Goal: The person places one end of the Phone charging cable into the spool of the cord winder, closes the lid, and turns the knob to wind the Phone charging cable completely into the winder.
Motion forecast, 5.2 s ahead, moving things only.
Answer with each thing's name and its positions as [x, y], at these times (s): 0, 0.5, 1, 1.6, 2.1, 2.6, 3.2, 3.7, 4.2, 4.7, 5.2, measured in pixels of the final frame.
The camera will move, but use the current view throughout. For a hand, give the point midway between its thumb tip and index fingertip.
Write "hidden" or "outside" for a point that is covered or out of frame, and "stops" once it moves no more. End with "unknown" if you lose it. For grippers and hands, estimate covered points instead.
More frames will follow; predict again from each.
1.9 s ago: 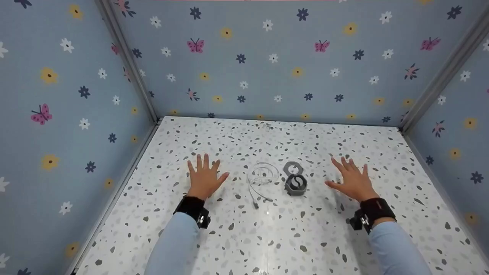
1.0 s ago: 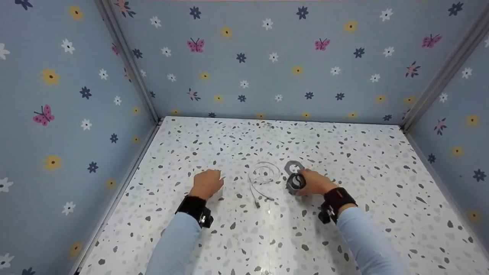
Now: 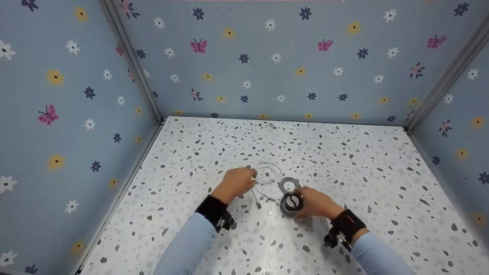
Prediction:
white phone charging cable: [265, 180] [265, 180] [265, 180] [265, 180] [266, 181] [267, 182] [276, 171] [270, 143] [276, 166] [272, 175] [247, 168]
left hand: [250, 178] [289, 194] [288, 196] [263, 178] [246, 183] [248, 173] [243, 127] [197, 129] [161, 158] [174, 153] [288, 161]
right hand: [289, 201] [288, 202] [288, 202] [289, 202] [289, 201] [289, 192] [289, 159] [330, 151] [378, 163] [367, 153] [287, 158]

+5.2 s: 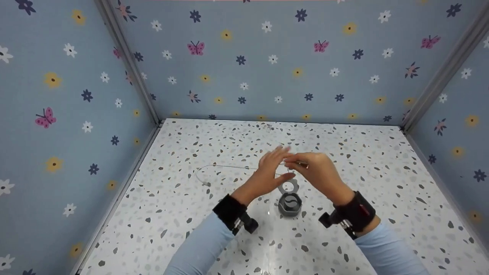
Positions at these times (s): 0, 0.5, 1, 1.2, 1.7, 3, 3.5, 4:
white phone charging cable: [244, 168] [267, 175] [234, 197] stops
left hand: [285, 161] [259, 173] [269, 188] [271, 191] [274, 194] [272, 195] [288, 197] [288, 199]
right hand: [284, 158] [330, 178] unknown

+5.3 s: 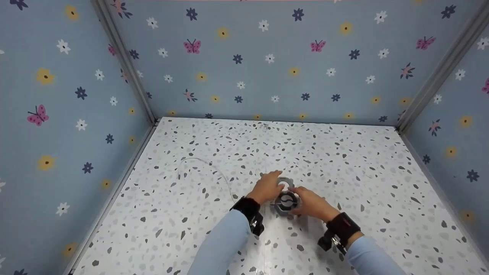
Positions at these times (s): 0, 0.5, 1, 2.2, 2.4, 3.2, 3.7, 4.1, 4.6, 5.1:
white phone charging cable: [231, 192] [231, 192] [231, 192] [228, 184] [266, 171] [284, 165] [285, 155] [286, 150] [284, 152] [282, 151]
gray cord winder with hinged lid: [286, 201] [285, 201] [286, 203] [281, 197] [285, 174] [297, 146] [310, 129] [311, 116] [301, 116] [300, 115]
left hand: [278, 175] [276, 172] [280, 175] [257, 174] [262, 162] [292, 170] [283, 186] [277, 201] stops
right hand: [284, 197] [281, 200] [292, 201] [271, 194] [274, 171] [288, 139] [302, 120] [304, 107] [293, 105] [292, 104]

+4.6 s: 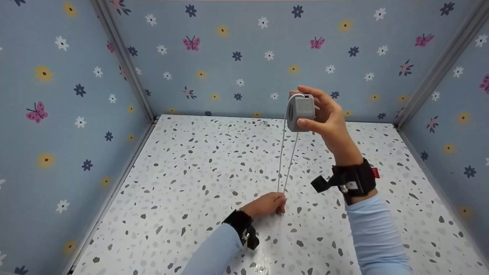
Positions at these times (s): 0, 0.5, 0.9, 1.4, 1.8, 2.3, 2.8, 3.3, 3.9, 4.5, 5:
white phone charging cable: [283, 149] [282, 148] [280, 149] [287, 148] [287, 148] [277, 152] [281, 155] [276, 161] [275, 161] [281, 158] [280, 159]
gray cord winder with hinged lid: [301, 113] [300, 111] [301, 109] [306, 109] [309, 108] [306, 117] [302, 117] [302, 120] stops
left hand: [279, 200] [280, 199] [282, 191] [282, 204] [280, 202] [275, 179] [278, 109] [288, 117] [281, 119] stops
right hand: [293, 102] [292, 101] [294, 98] [299, 98] [303, 98] [297, 107] [294, 107] [294, 109] stops

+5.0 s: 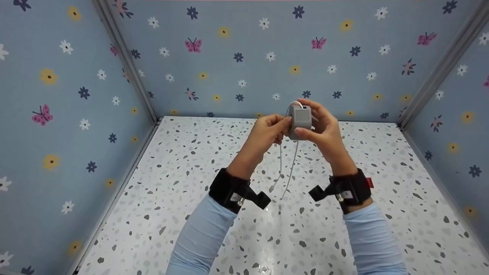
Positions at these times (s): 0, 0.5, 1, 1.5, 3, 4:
white phone charging cable: [282, 159] [282, 154] [283, 152] [287, 153] [292, 154] [293, 154]

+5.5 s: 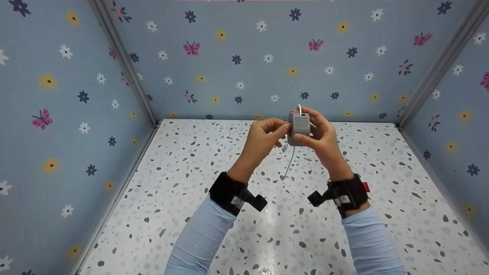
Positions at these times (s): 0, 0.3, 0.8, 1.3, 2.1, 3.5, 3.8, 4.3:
white phone charging cable: [293, 154] [293, 154] [295, 154] [293, 155] [294, 156] [299, 105] [298, 106] [296, 108]

